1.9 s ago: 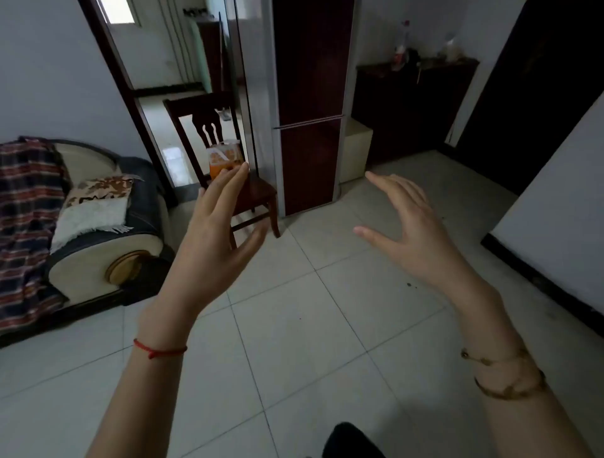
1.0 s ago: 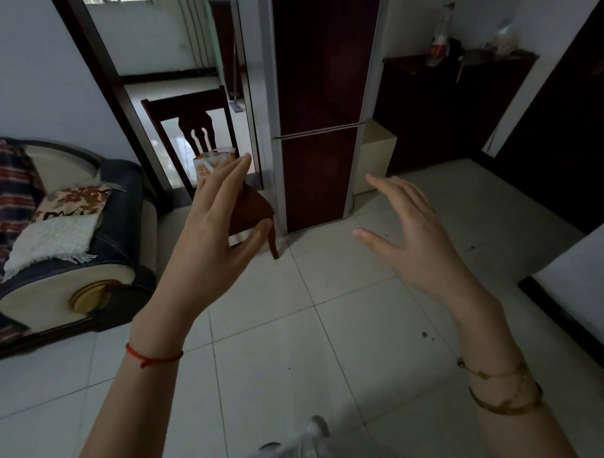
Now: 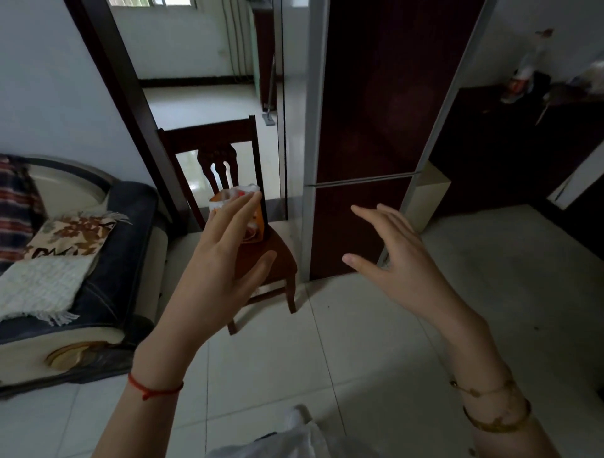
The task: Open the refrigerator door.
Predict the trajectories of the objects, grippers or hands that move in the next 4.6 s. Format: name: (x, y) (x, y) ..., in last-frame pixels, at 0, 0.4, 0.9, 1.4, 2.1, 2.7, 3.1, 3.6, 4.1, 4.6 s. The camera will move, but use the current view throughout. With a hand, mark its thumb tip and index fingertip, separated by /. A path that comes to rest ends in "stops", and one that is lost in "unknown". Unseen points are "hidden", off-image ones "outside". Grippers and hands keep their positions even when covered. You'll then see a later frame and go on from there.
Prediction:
maroon upper refrigerator door: (389, 90) (389, 90) (389, 90) (389, 90) (383, 47) (387, 45) (382, 47) (417, 69) (460, 73) (508, 64)
left hand: (274, 256)/(258, 192) (266, 196)/(261, 152) (273, 153)/(265, 121) (300, 100)/(290, 71) (305, 84)/(305, 67) (303, 89)/(310, 74) (318, 80)/(325, 63) (351, 76)/(358, 50) (395, 73)/(406, 41) (476, 90)/(492, 51)
right hand: (346, 255)/(354, 204) (317, 198)/(325, 163) (310, 154)/(315, 129) (321, 104)/(324, 81) (320, 73)/(323, 48) (323, 72)/(332, 48) (331, 68)/(359, 43) (383, 82)/(409, 53) (445, 96)/(479, 67) (536, 105)/(579, 71)

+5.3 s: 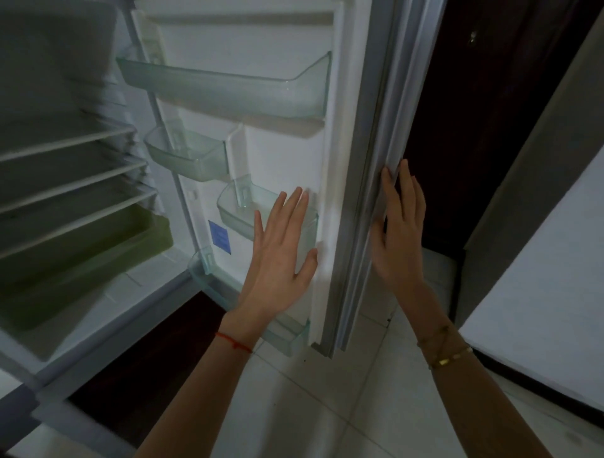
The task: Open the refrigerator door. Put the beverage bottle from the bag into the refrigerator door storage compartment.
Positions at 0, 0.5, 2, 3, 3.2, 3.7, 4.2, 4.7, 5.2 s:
maroon upper refrigerator door: (278, 161) (287, 149) (277, 122) (331, 117) (347, 128) stops
left hand: (311, 246)/(302, 195) (338, 227)/(329, 185) (348, 180)/(344, 147) (344, 179)/(325, 149) (341, 190)/(318, 157) (313, 241)/(280, 207) (237, 329)/(173, 303) outside outside
right hand: (381, 214)/(390, 172) (379, 175)/(405, 146) (361, 127)/(372, 111) (372, 142)/(377, 123) (362, 157)/(362, 135) (339, 202)/(329, 175) (275, 263)/(253, 235) (125, 385)/(93, 349) outside

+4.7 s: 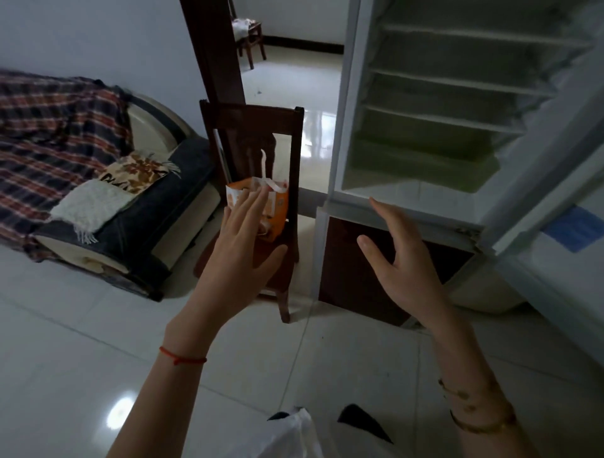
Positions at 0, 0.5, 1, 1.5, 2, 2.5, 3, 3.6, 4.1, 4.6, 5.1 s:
orange and white tote bag: (261, 210) (261, 210) (261, 210) (256, 203) (263, 222) (268, 229) (264, 225) (267, 237) (287, 247) (299, 268) (320, 294)
white-capped clear bottle: hidden hidden (258, 193) (258, 193) (258, 193) (258, 193) (247, 189) (232, 196) (254, 200) (282, 217) (309, 249)
red-capped water bottle: hidden hidden hidden hidden hidden hidden hidden (240, 184) (263, 191) (287, 213) (318, 248)
red-capped water bottle: hidden hidden hidden hidden hidden hidden hidden (236, 193) (253, 199) (273, 218) (303, 254)
green-capped water bottle: hidden hidden (245, 190) (245, 190) (245, 190) (245, 190) (241, 180) (260, 190) (285, 200) (305, 228) (338, 265)
red-capped water bottle: hidden hidden hidden hidden hidden hidden hidden (253, 189) (267, 200) (282, 225) (314, 264)
left hand: (284, 245)/(266, 185) (234, 207)/(215, 165) (223, 165)/(204, 144) (224, 172)/(211, 170) (228, 186)/(218, 196) (233, 190)/(235, 198) (230, 173)/(232, 173) (235, 162)/(230, 160) (257, 161)/(252, 151) (289, 169)/(285, 159) (324, 197)/(334, 200)
right hand: (360, 237)/(370, 199) (295, 189)/(301, 163) (266, 142)/(268, 126) (258, 145)/(261, 139) (260, 161)/(262, 161) (265, 179)/(266, 179) (269, 173)/(266, 172) (283, 177)/(281, 182) (305, 199)/(300, 204) (331, 236)/(326, 241) (363, 271)/(376, 273)

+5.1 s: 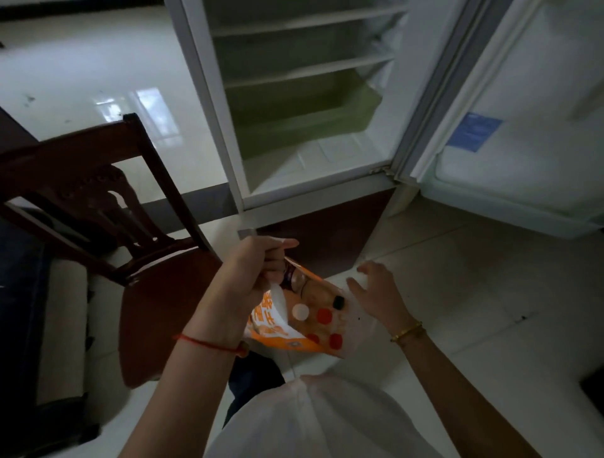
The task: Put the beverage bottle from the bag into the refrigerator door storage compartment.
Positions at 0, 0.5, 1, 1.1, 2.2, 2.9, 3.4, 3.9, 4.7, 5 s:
orange and white tote bag: (302, 314) (389, 342) (401, 278) (400, 262) (436, 206) (470, 198) (483, 200) (486, 212) (507, 217) (509, 221)
white-capped clear bottle: (300, 313) (379, 333) hidden hidden (526, 129) (478, 143) stops
red-capped water bottle: (324, 316) (404, 349) hidden hidden (439, 214) (467, 207) (479, 209) (426, 244) (520, 188) (551, 149)
red-capped water bottle: (312, 338) (395, 371) hidden hidden (447, 220) (483, 213) (499, 215) (507, 227) hidden hidden
green-capped water bottle: (337, 303) (387, 290) (437, 277) (431, 263) (447, 210) (469, 202) (479, 204) (487, 210) (495, 224) (498, 230)
red-capped water bottle: (335, 341) (422, 387) hidden hidden (467, 223) (502, 212) (517, 213) (526, 227) (552, 217) (547, 229)
left hand: (283, 246)/(299, 243) (381, 250)/(400, 250) (406, 207)/(424, 205) (404, 198)/(417, 193) (427, 145)/(447, 139) (444, 144)/(459, 139) (456, 143)/(472, 137) (466, 149)/(474, 145) (490, 157)/(511, 148) (491, 151)/(508, 144)
right hand: (349, 281)/(358, 271) (381, 296)/(396, 314) (380, 273)/(382, 269) (380, 257)/(376, 255) (558, 101)/(567, 100) (492, 115)/(496, 117) (499, 131)/(506, 138) (437, 240)/(434, 240) (563, 152)/(572, 152) (602, 120)/outside

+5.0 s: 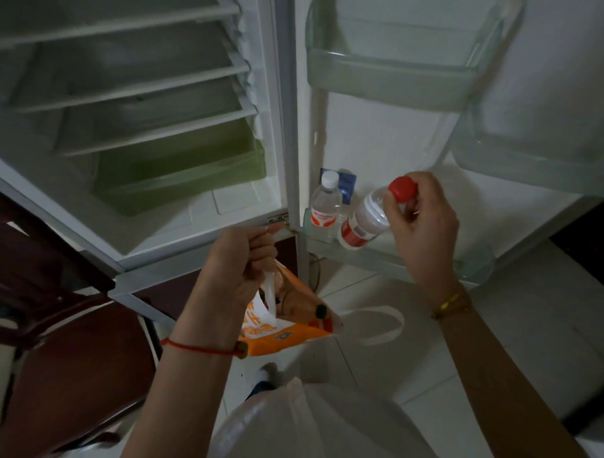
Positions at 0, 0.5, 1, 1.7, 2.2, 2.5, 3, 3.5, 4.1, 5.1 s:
orange and white tote bag: (283, 316) (284, 316) (292, 312) (306, 330) (318, 334) (315, 330) (291, 321) (295, 312) (305, 326) (263, 339)
red-capped water bottle: (372, 215) (353, 220) stops
red-capped water bottle: hidden (320, 326) (327, 319) (331, 305) (334, 297) (358, 280) (404, 227) (380, 228) stops
green-capped water bottle: (316, 311) (321, 311) (327, 305) (340, 317) (332, 319) (327, 321) (319, 323) (329, 305) (338, 323) (317, 307)
red-capped water bottle: (327, 325) (334, 323) (340, 317) hidden hidden hidden (330, 341) (341, 317) (347, 345) hidden
left hand: (267, 233)/(282, 225) (258, 241)/(276, 233) (272, 235)/(288, 225) (284, 244)/(301, 236) (267, 251)/(281, 236) (286, 239)/(288, 226) (275, 233)/(290, 226) (278, 236)/(296, 229) (294, 236)/(314, 230) (232, 246)/(247, 236)
right hand: (388, 193)/(401, 189) (356, 193)/(364, 191) (335, 239)/(349, 251) (336, 327)/(335, 325) (328, 305)/(337, 305) (362, 268)/(374, 258) (419, 210)/(432, 201) (391, 199)/(406, 179) (335, 327)/(344, 342) (317, 303)/(322, 313)

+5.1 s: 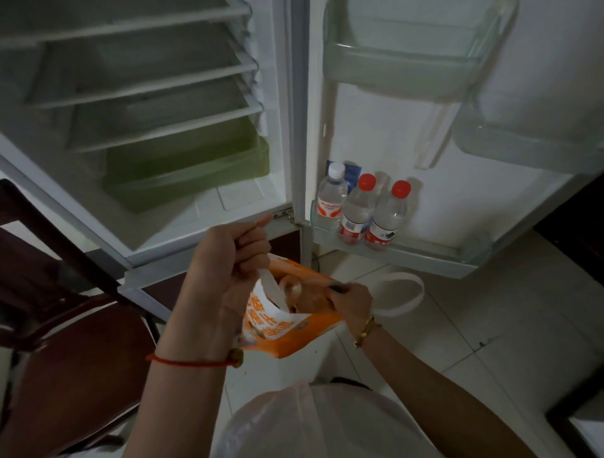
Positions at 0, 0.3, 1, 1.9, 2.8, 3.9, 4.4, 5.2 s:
orange and white tote bag: (291, 310) (304, 304) (335, 300) (400, 296) (432, 304) (449, 315) (468, 295) (442, 292)
green-capped water bottle: (326, 295) (336, 287) (445, 223) (423, 222) stops
red-capped water bottle: hidden hidden (401, 313) (499, 301) hidden (584, 248) (525, 222) (517, 214)
left hand: (259, 226)/(273, 215) (276, 225)/(286, 217) (323, 224)/(341, 221) (384, 223)/(400, 215) (414, 233)/(440, 229) (436, 230)/(451, 218) (434, 230)/(468, 222) (418, 221)/(449, 211)
right hand: (327, 289)/(331, 299) (338, 276)/(349, 276) (470, 200)/(480, 199) (425, 253)/(434, 278) (397, 319)/(396, 304) (528, 235)/(548, 236) (482, 209)/(498, 206) (383, 303)/(374, 289)

